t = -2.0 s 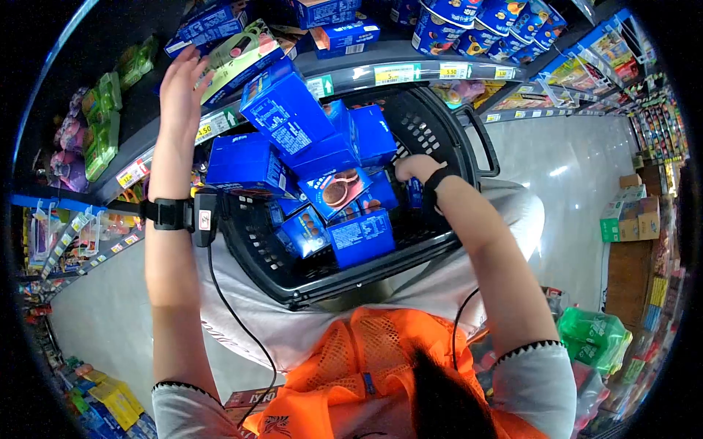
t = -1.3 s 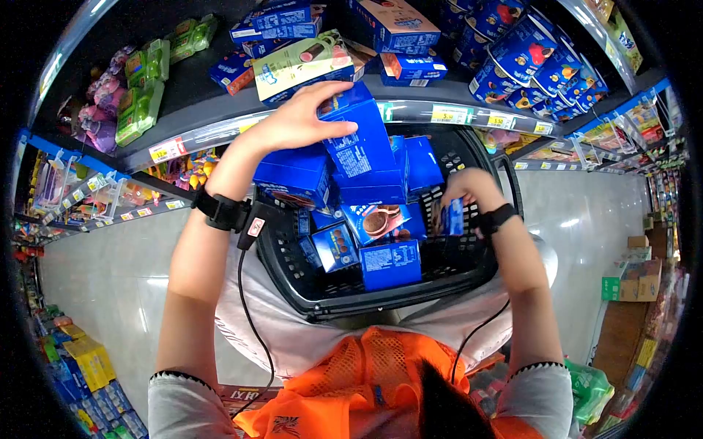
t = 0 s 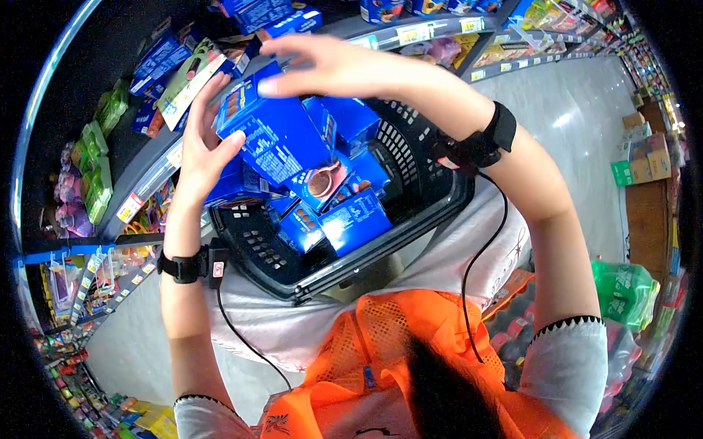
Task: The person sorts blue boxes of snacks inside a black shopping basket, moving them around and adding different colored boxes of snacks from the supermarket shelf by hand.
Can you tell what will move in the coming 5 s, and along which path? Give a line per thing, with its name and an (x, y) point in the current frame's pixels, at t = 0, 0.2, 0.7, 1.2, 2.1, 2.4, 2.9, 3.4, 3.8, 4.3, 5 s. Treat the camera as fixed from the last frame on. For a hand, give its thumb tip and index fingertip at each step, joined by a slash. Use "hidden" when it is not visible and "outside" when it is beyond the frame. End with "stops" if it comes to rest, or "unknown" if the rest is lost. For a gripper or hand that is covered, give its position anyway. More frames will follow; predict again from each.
blue Oreo cookie box: (272, 126) (314, 131) (406, 147) (402, 148) (401, 173) stops
blue Oreo cookie box: (319, 123) (317, 124) (315, 127) (328, 130) (345, 111) (341, 125) (337, 138) (367, 151) (367, 156) stops
blue Oreo cookie box: (236, 181) (236, 181) (236, 181) (236, 181) (236, 181) (236, 181) (250, 167) (240, 140) (337, 123) (377, 104) (384, 121)
blue Minions Oreo cookie box: hidden hidden hidden hidden hidden hidden hidden (259, 176) (259, 176) (262, 163) (266, 145)
left hand: (246, 128)/(220, 71) (289, 130)/(257, 67) (302, 153)/(300, 96) (328, 140)/(319, 105) (349, 148)/(359, 143) (281, 134)/(287, 100) (247, 188)/(239, 113) (232, 161)/(209, 102) (322, 130)/(284, 81) (307, 164)/(303, 105) (252, 167)/(242, 116)
right hand: (265, 94)/(267, 51) (311, 127)/(302, 67) (420, 155)/(385, 107) (406, 144)/(388, 120) (363, 128)/(333, 83) (364, 144)/(341, 90) (355, 153)/(332, 96) (399, 160)/(363, 121) (401, 128)/(379, 119) (378, 102)/(392, 47) (381, 91)/(391, 55)

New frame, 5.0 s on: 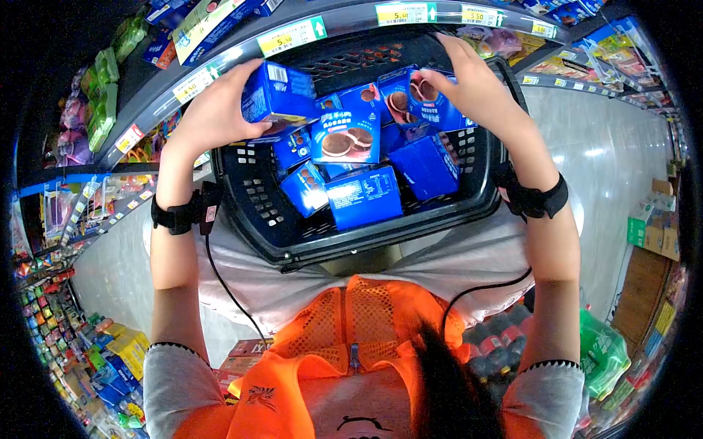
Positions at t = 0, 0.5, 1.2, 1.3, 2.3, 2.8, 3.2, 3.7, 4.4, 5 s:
blue and pink Oreo cookie box: (346, 136) (344, 133) (367, 125) (370, 123) (378, 125) stops
blue Minions Oreo cookie box: (279, 97) (380, 79) (475, 125) (472, 122) (471, 119) stops
green and blue wafer roll box: hidden hidden hidden hidden (280, 173) hidden hidden hidden (283, 134) (290, 82)
black shopping basket: (360, 151) (360, 151) (360, 151) (360, 151) (360, 151) (340, 147) (350, 141) (360, 142) (366, 142) (369, 146)
left hand: (261, 118)/(261, 59) (335, 147)/(333, 84) (353, 131)/(339, 95) (352, 119)/(341, 92) (305, 142)/(307, 135) (249, 117)/(252, 110) (253, 126)/(258, 119) (255, 136)/(261, 120) (242, 126)/(245, 121) (269, 134)/(270, 78)
right hand: (430, 67)/(452, 31) (388, 93)/(396, 34) (484, 115)/(472, 80) (474, 101)/(459, 74) (465, 58)/(447, 40) (268, 170)/(267, 167) unknown

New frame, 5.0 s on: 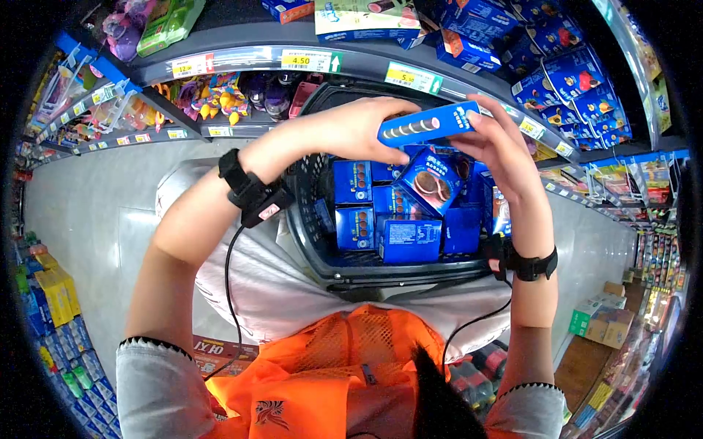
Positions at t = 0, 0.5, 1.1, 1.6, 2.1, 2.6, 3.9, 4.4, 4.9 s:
blue Minions Oreo cookie box: (497, 209) (497, 209) (497, 209) (507, 217) (501, 212) (508, 214) (460, 209) stops
green and blue wafer roll box: (429, 124) outside outside stops
blue Minions wafer roll box: hidden (347, 145) (347, 145) (363, 139) (384, 132) outside hidden hidden hidden
left hand: (405, 156)/(420, 112) outside (359, 55)/(369, 55) (348, 147)/(345, 146) (370, 134)/(370, 114) outside (324, 32)/(317, 36) (314, 217)/(313, 215) (309, 222)/(303, 212)
right hand: (471, 113)/(465, 98) (548, 130)/(525, 111) (552, 129)/(535, 112) (487, 171)/(493, 155) (490, 178)/(496, 163) (495, 199)/(505, 172) (475, 162)/(475, 164) (466, 155)/(466, 162) (481, 157)/(479, 167)

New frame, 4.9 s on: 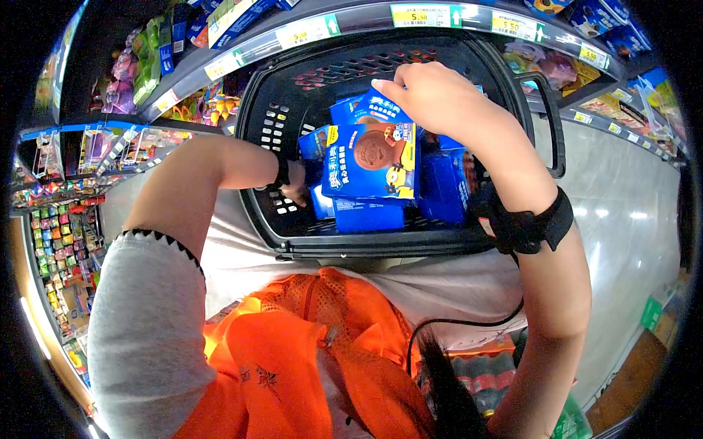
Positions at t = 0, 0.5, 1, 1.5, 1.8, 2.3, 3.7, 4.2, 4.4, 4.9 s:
blue Oreo cookie box: (450, 119) (450, 119) (450, 119) (450, 119) (450, 119) (450, 119) (450, 119) (416, 108) (424, 109) (349, 137)
blue and pink Oreo cookie box: (379, 111) (379, 111) (379, 111) (379, 111) (379, 111) (379, 111) (325, 121) (305, 116) (306, 120) (273, 124)
blue Minions Oreo cookie box: (370, 161) (370, 161) (370, 161) (370, 161) (375, 154) (359, 150) (300, 198) stops
green and blue wafer roll box: (295, 186) (294, 187) (283, 156) (177, 37) (166, 52) hidden (187, 44) stops
left hand: (293, 195)/(293, 186) (264, 199)/(283, 189) (250, 151)/(261, 138) (158, 53)/(158, 54) (189, 29)/(184, 26) (195, 41)/(186, 31) (310, 125)/(315, 92) (294, 101)/(302, 84) (297, 106)/(310, 85) (269, 107)/(290, 83)
right hand: (380, 82)/(410, 97) (393, 87)/(421, 93) (416, 69)/(433, 74) (399, 77)/(417, 85) (383, 135)/(401, 105) (357, 122)/(384, 120) (325, 145)/(338, 93) (425, 110)/(443, 81) (435, 102)/(459, 80) (376, 129)/(388, 115)

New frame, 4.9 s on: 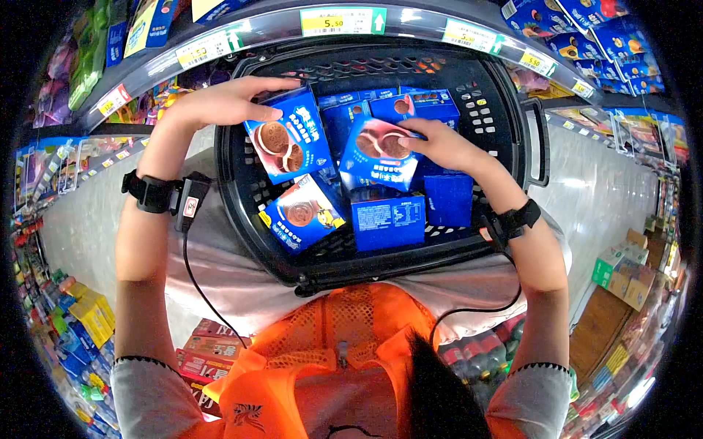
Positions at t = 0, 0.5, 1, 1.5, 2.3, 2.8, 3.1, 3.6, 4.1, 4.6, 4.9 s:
blue Oreo cookie box: (448, 200) (448, 195) (449, 171) stops
blue Oreo cookie box: (380, 155) (381, 151) (381, 151) (381, 151) (402, 158) (391, 155) (385, 154) (374, 155) (359, 152) stops
blue and pink Oreo cookie box: (286, 136) (301, 151) (308, 151) (306, 156) (288, 143) stops
blue Minions wafer roll box: hidden hidden (412, 96) (412, 96) (424, 97) (418, 95) (429, 95) (454, 97) (426, 82) outside outside
left hand: (279, 113)/(301, 80) (295, 133)/(310, 110) (311, 134)/(322, 103) (324, 155)/(344, 105) (363, 185)/(408, 129) (358, 182)/(402, 127) (358, 181)/(403, 127) (352, 180)/(395, 126) (377, 98)/(382, 53) outside outside
right hand: (400, 144)/(401, 124) (453, 195)/(437, 148) (453, 150)/(445, 137) (410, 214)/(424, 194) (433, 147)/(426, 112) (436, 94)/(433, 92) (428, 100)/(423, 100) (469, 95)/(467, 87) (541, 127)/(519, 107) (501, 76)/(472, 40) (403, 135)/(392, 103)

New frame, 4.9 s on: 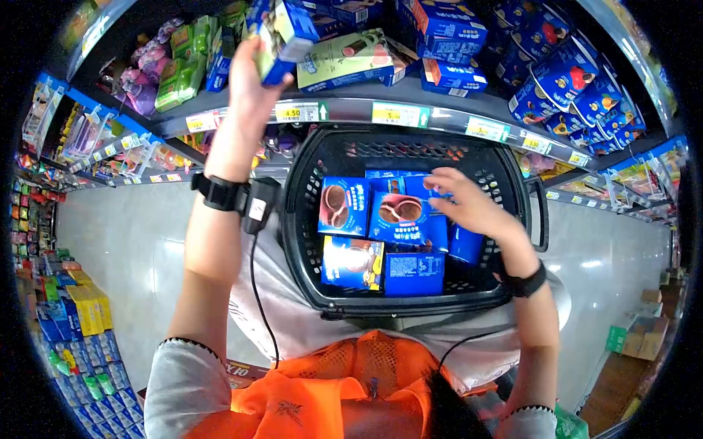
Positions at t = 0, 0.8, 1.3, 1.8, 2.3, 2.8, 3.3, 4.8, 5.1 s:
blue Minions wafer roll box: (281, 35) (277, 57) (281, 51) (284, 25) (284, 25) (284, 25) (284, 25) (284, 25) hidden
blue Minions wafer roll box: (384, 175) (384, 175) (392, 169) (419, 166) (444, 173) (368, 45) (385, 24) stops
left hand: (255, 35)/(273, 35) (272, 29)/(262, 22) (289, 22)/(278, 13) (396, 172)/(403, 164) (430, 183)/(435, 152) (353, 47)/(347, 46) (366, 22)/(355, 9) (406, 170)/(402, 168) (375, 146)/(366, 145)
right hand: (435, 200)/(429, 178) (423, 198)/(427, 196) (408, 179)/(410, 170) (414, 174)/(427, 167) (463, 176)/(453, 172) (552, 125)/(513, 108) (501, 142)/(475, 137) (459, 165)/(466, 170) (460, 156)/(462, 159)

